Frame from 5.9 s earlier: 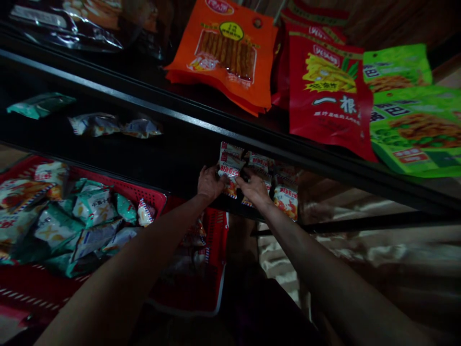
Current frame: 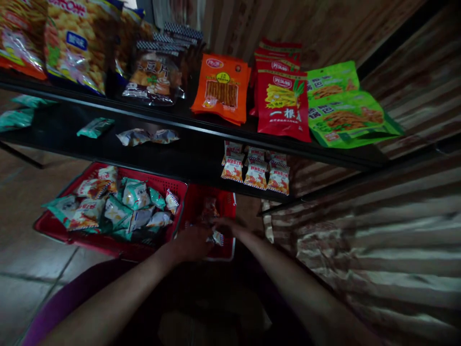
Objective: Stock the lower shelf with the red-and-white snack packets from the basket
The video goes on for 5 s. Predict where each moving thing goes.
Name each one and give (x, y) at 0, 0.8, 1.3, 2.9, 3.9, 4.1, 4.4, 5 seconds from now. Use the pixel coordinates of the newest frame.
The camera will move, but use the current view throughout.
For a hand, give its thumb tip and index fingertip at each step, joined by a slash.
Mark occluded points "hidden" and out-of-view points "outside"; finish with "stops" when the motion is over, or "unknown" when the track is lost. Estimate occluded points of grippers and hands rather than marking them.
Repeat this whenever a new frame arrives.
red-and-white snack packet: (210, 209) (208, 206) (214, 206) (225, 200) (232, 200) (232, 199) (228, 196) (218, 181)

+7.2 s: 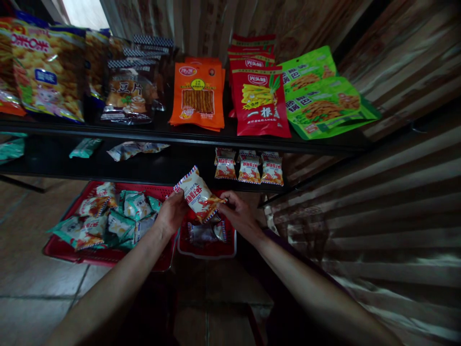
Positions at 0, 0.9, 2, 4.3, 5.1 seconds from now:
red-and-white snack packet: (199, 194) (195, 190) (198, 211) (192, 200) (191, 205)
left hand: (186, 192)/(186, 190) (176, 188)/(173, 190) (185, 192)/(183, 191) (179, 193)/(178, 192) (178, 189)/(177, 189)
right hand: (218, 205)/(219, 202) (208, 220)/(197, 217) (193, 238)/(197, 236) (207, 214)/(208, 217) (212, 213)/(211, 215)

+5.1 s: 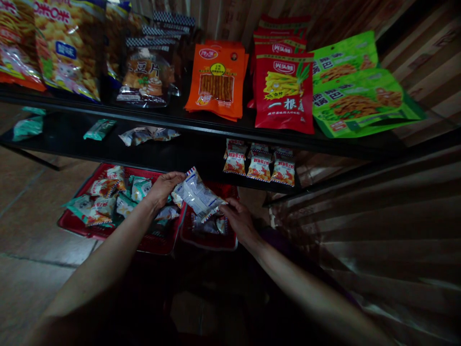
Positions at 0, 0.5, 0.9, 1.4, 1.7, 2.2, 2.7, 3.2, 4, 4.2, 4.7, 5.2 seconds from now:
red-and-white snack packet: (199, 195) (201, 194) (203, 193) (200, 194) (199, 197) (219, 182) (210, 190) (206, 193) (198, 195) (195, 197) (208, 204) (214, 192)
left hand: (188, 178)/(186, 178) (188, 176)/(185, 177) (186, 176)/(185, 177) (187, 179)/(186, 179) (186, 183)/(186, 181) (186, 178)/(187, 177) (188, 182)/(187, 180) (184, 180)/(182, 179) (179, 177)/(175, 178) (180, 178)/(176, 180) (202, 190)/(204, 191) (202, 207)/(202, 207)
right hand: (219, 206)/(218, 207) (221, 202)/(222, 204) (222, 199)/(224, 199) (224, 201)/(216, 197) (220, 205)/(217, 201) (226, 195)/(227, 201) (216, 205)/(218, 207) (210, 210)/(213, 209) (204, 218)/(205, 214) (217, 201)/(215, 193) (223, 186)/(227, 185) (232, 179)/(236, 180)

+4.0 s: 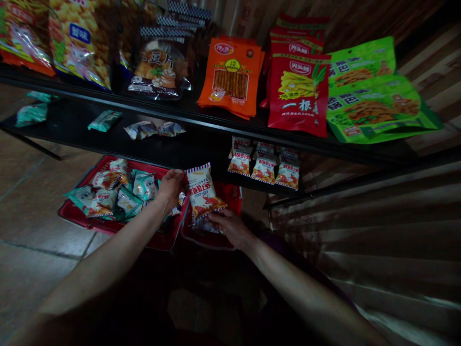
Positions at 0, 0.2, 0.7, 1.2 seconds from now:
red-and-white snack packet: (204, 192) (200, 194) (214, 202) (220, 190)
left hand: (185, 173)/(181, 174) (186, 174)/(182, 176) (209, 187)/(211, 189) (207, 204)/(207, 205)
right hand: (209, 216)/(210, 211) (223, 199)/(221, 192) (229, 185)/(233, 184) (239, 178)/(242, 179)

